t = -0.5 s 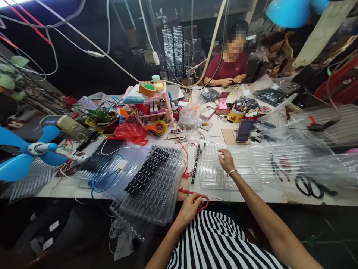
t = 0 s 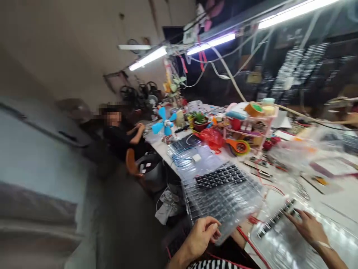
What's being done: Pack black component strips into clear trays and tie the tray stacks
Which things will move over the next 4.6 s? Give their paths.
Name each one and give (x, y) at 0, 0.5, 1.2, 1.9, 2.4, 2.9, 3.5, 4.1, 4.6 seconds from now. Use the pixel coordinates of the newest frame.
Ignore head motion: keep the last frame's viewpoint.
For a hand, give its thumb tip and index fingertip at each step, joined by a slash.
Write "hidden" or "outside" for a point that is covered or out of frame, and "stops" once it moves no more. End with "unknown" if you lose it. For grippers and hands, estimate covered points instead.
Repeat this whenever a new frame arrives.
black component strip: (276, 218) (276, 218) (276, 218) (276, 218) (272, 213) (270, 213) (269, 213) (272, 210) (268, 211)
clear tray partly filled with black components: (227, 194) (222, 197) (216, 190) (215, 188) (219, 189) (216, 187) (220, 189) (216, 188) (218, 187)
left hand: (218, 225)/(222, 228) (218, 223)/(224, 226) (226, 218)/(231, 211) (224, 198)/(228, 195) (229, 194)/(230, 190) (230, 193)/(230, 188) (222, 202)/(226, 202) (229, 206)/(233, 206) (229, 204)/(233, 203)

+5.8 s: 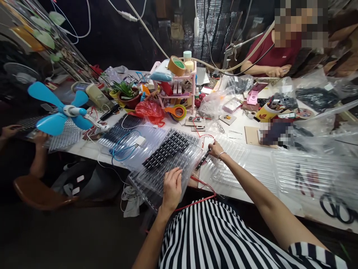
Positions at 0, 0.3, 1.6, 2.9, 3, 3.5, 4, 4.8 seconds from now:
black component strip: (203, 159) (200, 162) (196, 169) (196, 169) (196, 169) (197, 169) (208, 159) hidden
left hand: (180, 175)/(183, 170) (177, 178)/(182, 174) (188, 160)/(187, 152) (175, 179)/(178, 174) (176, 178)/(180, 173) (178, 179)/(182, 175) (175, 177)/(180, 174) (174, 189)/(179, 186)
right hand: (208, 153)/(208, 149) (209, 147)/(210, 144) (212, 154)/(208, 151) (207, 148)/(205, 146) (209, 155)/(206, 153) (197, 170)/(196, 163) (205, 156)/(207, 154) (202, 173)/(200, 174)

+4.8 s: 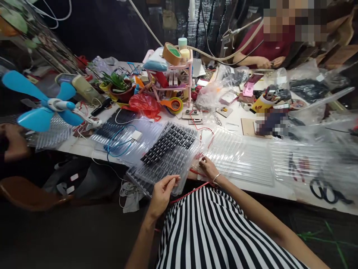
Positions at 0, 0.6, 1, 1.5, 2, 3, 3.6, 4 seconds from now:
left hand: (174, 180)/(179, 177) (186, 196)/(194, 194) (199, 200)/(208, 201) (211, 192)/(218, 190) (238, 202)/(237, 198) outside outside (217, 253)/(208, 246)
right hand: (201, 165)/(199, 166) (197, 141)/(198, 140) (197, 142)/(195, 141) (193, 141)/(194, 140) (213, 156)/(210, 156) (240, 230)/(239, 220) (228, 222)/(233, 224) (217, 217)/(220, 220)

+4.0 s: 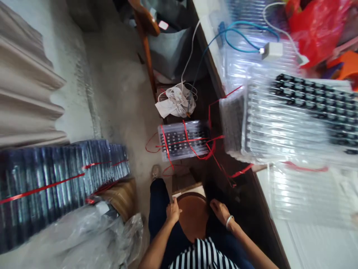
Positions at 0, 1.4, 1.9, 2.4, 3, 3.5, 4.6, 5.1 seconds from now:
empty clear ribbed tray: (308, 194) (308, 194) (308, 194) (308, 194) (308, 194) (288, 198) outside (338, 261)
left hand: (178, 211)/(176, 199) (172, 145)/(168, 142) (173, 143)/(169, 139) (161, 144)/(165, 143) (188, 172)/(186, 166) (291, 233)/(285, 217) outside outside
right hand: (211, 203)/(209, 206) (205, 171)/(204, 171) (211, 154)/(208, 154) unknown

